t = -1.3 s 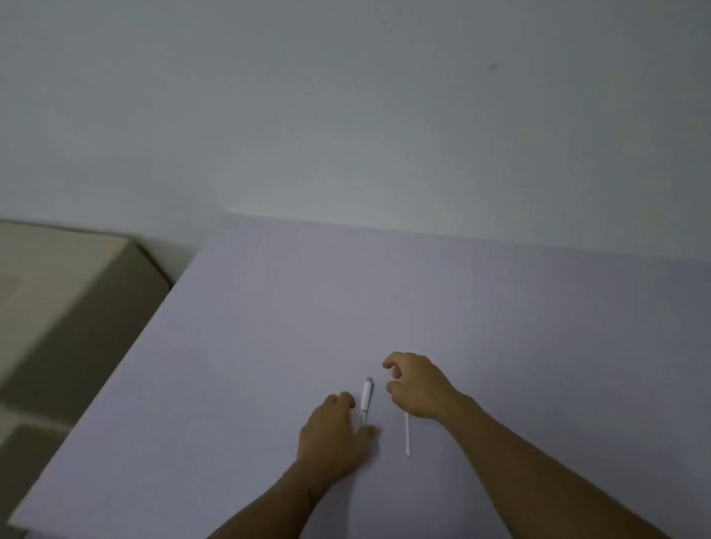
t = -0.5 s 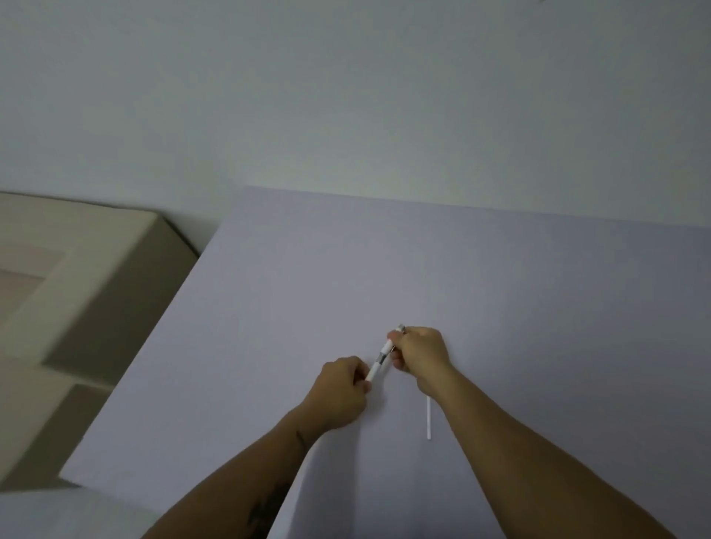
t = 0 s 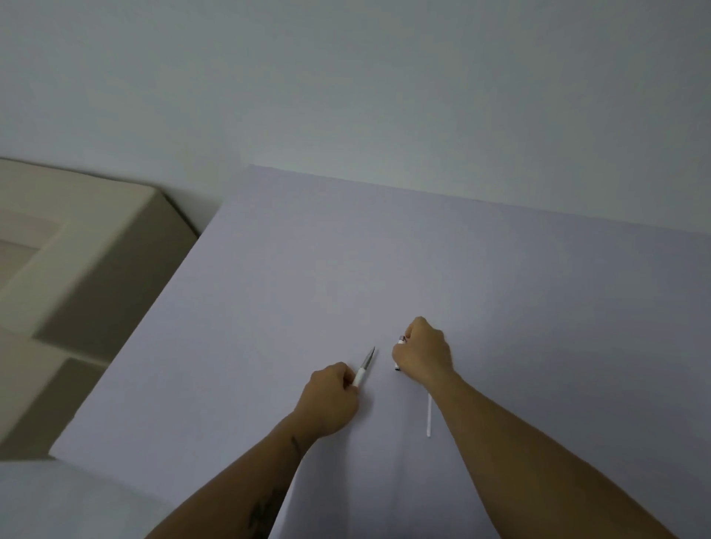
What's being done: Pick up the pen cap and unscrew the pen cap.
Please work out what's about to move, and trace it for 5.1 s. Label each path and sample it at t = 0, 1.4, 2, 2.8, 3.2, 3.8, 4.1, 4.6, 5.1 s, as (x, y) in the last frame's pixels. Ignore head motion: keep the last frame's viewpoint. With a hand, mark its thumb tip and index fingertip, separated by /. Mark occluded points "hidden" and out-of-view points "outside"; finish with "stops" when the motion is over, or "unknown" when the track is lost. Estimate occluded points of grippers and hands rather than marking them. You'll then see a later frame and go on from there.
white pen barrel: (354, 389) (340, 378) (345, 367) (333, 370) (322, 360) (323, 360) (325, 359) (325, 367) (325, 369)
silver pen tip cone: (369, 358) (372, 350) (379, 352) (372, 358) (361, 347) (350, 334) (346, 331) (345, 324) (346, 331)
left hand: (348, 387)/(353, 390) (339, 374)/(344, 377) (347, 365)/(351, 366) (337, 369)/(339, 369) (327, 360)/(329, 357) (326, 356)/(328, 351) (323, 357)/(329, 355) (327, 363)/(333, 360) (325, 364)/(331, 361)
right hand: (406, 347)/(407, 341) (373, 357)/(359, 352) (372, 352)/(371, 355) (371, 360)/(362, 362) (362, 347)/(353, 350) (340, 331)/(337, 338) (342, 335)/(329, 328) (338, 324)/(335, 326) (337, 330)/(335, 335)

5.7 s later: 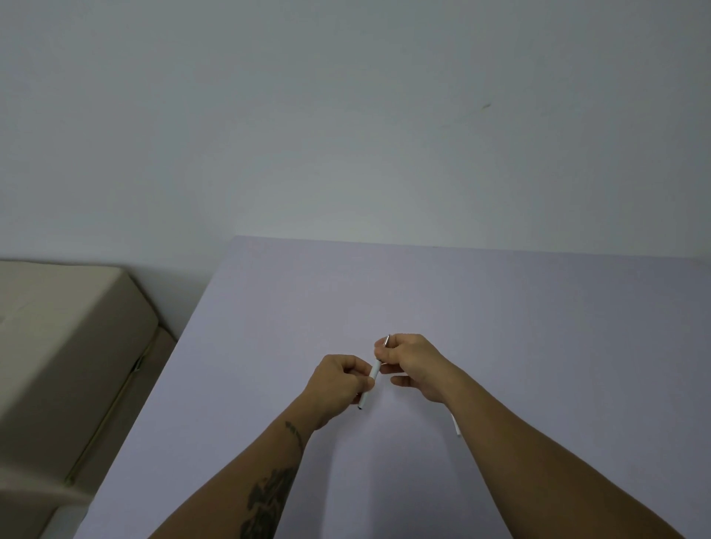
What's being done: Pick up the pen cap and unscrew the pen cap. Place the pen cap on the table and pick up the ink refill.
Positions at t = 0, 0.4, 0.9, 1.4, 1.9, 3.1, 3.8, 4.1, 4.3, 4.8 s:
white pen barrel: (369, 385) (368, 386) (367, 387) (366, 386) (364, 385) (382, 383) (360, 384) (362, 391) (370, 392) (388, 396)
silver pen tip cone: (383, 347) (385, 349) (384, 349) (382, 350) (381, 350) (409, 329) (397, 354) (398, 363) stops
clear refill with dark ink: hidden hidden hidden hidden hidden (391, 360) (364, 363) (368, 369) (377, 370) (400, 379)
left hand: (369, 380)/(372, 376) (367, 380)/(371, 378) (365, 382)/(368, 379) (364, 381)/(367, 378) (363, 381)/(366, 378) (380, 382)/(386, 379) (358, 382)/(364, 383) (360, 390)/(364, 391) (368, 390)/(371, 392) (390, 397)/(391, 394)
right hand: (378, 351)/(373, 352) (377, 351)/(376, 355) (383, 353)/(375, 356) (382, 353)/(371, 352) (377, 353)/(368, 356) (408, 334)/(402, 329) (403, 359)/(402, 345) (407, 353)/(408, 349) (416, 361)/(407, 359) (402, 372)/(400, 374)

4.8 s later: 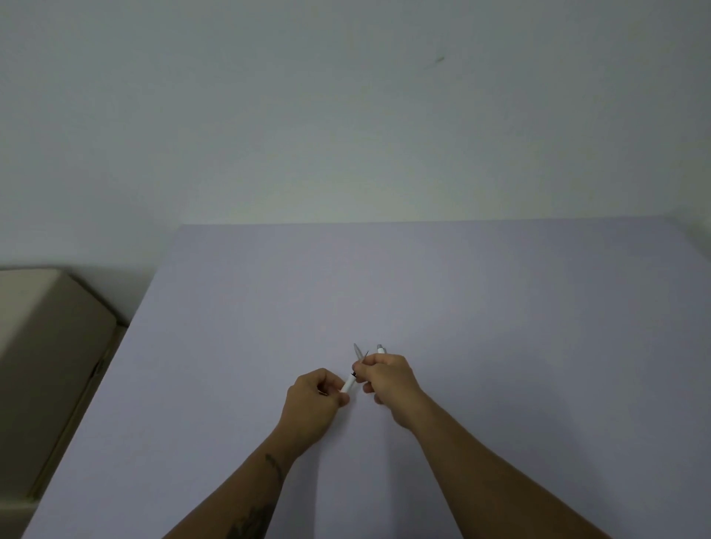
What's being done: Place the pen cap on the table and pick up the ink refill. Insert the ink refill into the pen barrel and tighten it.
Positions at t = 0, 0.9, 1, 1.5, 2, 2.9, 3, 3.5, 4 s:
white pen barrel: (342, 395) (325, 404) (329, 405) (340, 409) (347, 406) (334, 407) (332, 407) (320, 386) (296, 383)
clear refill with dark ink: (354, 374) (394, 360) (405, 378) (399, 382) (409, 399) stops
white ink refill: (409, 396) (409, 396) (409, 396) (411, 391) (413, 386) (352, 358) (351, 358) (323, 364) (295, 356)
left hand: (345, 395)/(345, 392) (323, 403)/(329, 404) (327, 405)/(333, 406) (337, 408)/(342, 412) (345, 405)/(349, 410) (332, 404)/(340, 406) (330, 404)/(338, 406) (318, 385)/(326, 386) (295, 382)/(297, 383)
right hand: (357, 368)/(353, 371) (399, 342)/(385, 340) (408, 364)/(396, 366) (403, 385)/(408, 367) (417, 387)/(420, 372) (361, 344)/(365, 358) (359, 345)/(363, 358) (346, 365)/(343, 351) (357, 353)/(352, 349)

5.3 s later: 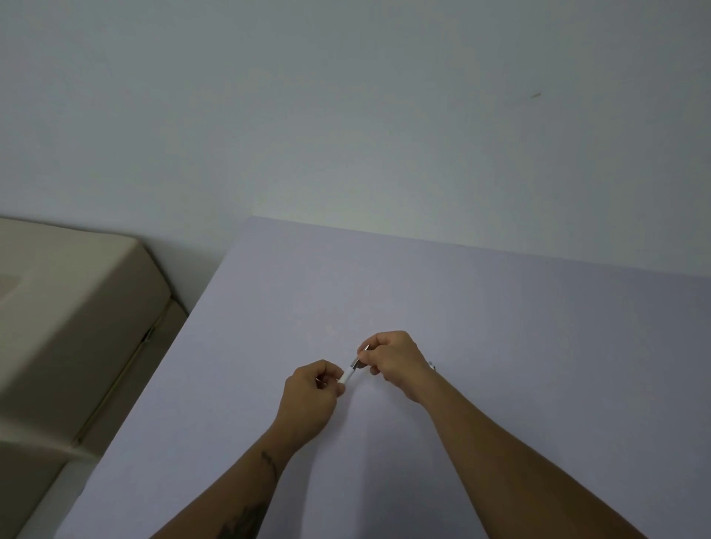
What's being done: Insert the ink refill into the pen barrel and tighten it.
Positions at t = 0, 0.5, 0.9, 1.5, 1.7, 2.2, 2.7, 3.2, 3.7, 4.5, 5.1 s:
white pen barrel: (341, 386) (342, 389) (343, 397) (353, 395) (352, 393) (356, 392) (358, 397) (361, 400) (364, 401) (367, 404) (368, 407)
silver pen tip cone: (361, 356) (367, 364) (369, 372) (379, 375) (379, 371) (384, 370) (384, 373) (385, 374) (390, 374) stops
left hand: (337, 386)/(344, 383) (341, 389)/(346, 386) (341, 397)/(348, 395) (350, 393)/(358, 392) (351, 392)/(357, 390) (354, 391)/(362, 390) (356, 395)/(363, 396) (360, 397)/(366, 397) (364, 399)/(369, 399) (368, 401)/(373, 402) (368, 404)/(373, 405)
right hand: (365, 356)/(359, 356) (372, 365)/(365, 362) (372, 374)/(366, 372) (378, 366)/(394, 385) (380, 371)/(376, 369) (382, 372)/(379, 372) (381, 369)/(372, 365) (380, 372)/(380, 377) (383, 374)/(389, 383) (388, 372)/(382, 373) (386, 379)/(389, 387)

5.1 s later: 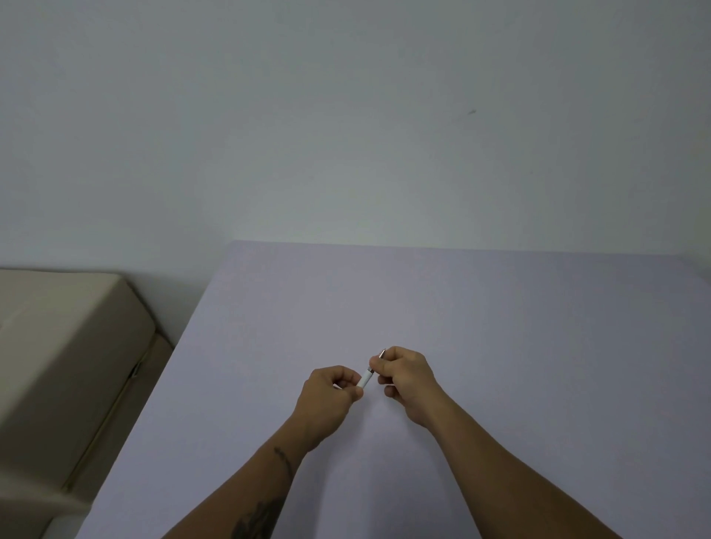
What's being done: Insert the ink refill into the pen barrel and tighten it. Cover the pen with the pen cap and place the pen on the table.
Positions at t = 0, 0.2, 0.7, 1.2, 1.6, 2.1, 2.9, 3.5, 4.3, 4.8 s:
white pen barrel: (358, 390) (357, 388) (357, 389) (357, 389) (355, 388) (357, 388) (360, 392) (365, 384) (372, 381) (374, 388)
left hand: (358, 387)/(362, 387) (357, 386)/(361, 386) (357, 386)/(361, 385) (356, 387)/(360, 387) (354, 385)/(358, 386) (358, 387)/(361, 385) (359, 389)/(365, 390) (365, 381)/(368, 381) (369, 380)/(374, 382) (372, 386)/(378, 388)
right hand: (372, 363)/(374, 368) (371, 359)/(366, 360) (375, 360)/(366, 362) (374, 358)/(365, 359) (372, 358)/(364, 360) (374, 358)/(364, 359) (376, 362)/(364, 360) (384, 360)/(373, 357) (421, 375)/(417, 364) (417, 366)/(420, 356)

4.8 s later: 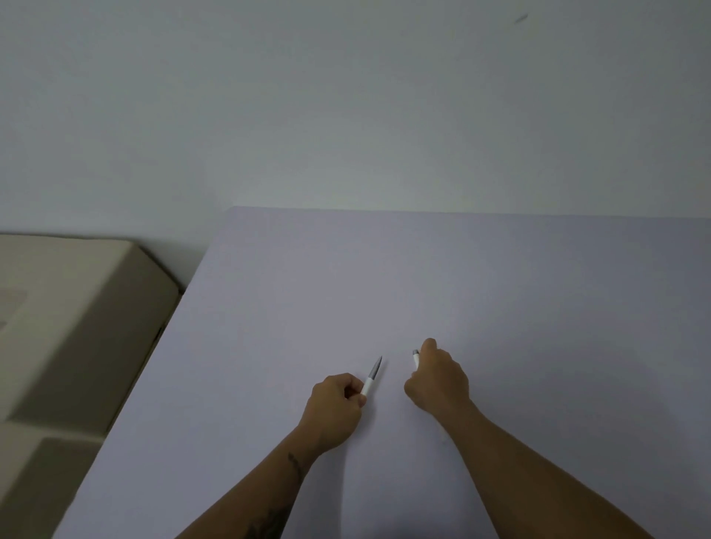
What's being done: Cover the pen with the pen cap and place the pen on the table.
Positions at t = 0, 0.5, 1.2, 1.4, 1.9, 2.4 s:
white pen barrel: (361, 398) (352, 399) (342, 391) (347, 383) (392, 383) (400, 420)
white pen cap: (417, 363) (399, 339) (363, 353) (365, 341) (400, 334) (393, 375)
left hand: (359, 395)/(365, 397) (350, 396)/(355, 399) (343, 391)/(344, 390) (349, 382)/(350, 379) (353, 380)/(351, 368) (359, 425)/(336, 372)
right hand: (418, 369)/(424, 356) (402, 343)/(399, 348) (367, 352)/(359, 358) (367, 340)/(361, 347) (401, 349)/(393, 350) (393, 387)/(399, 374)

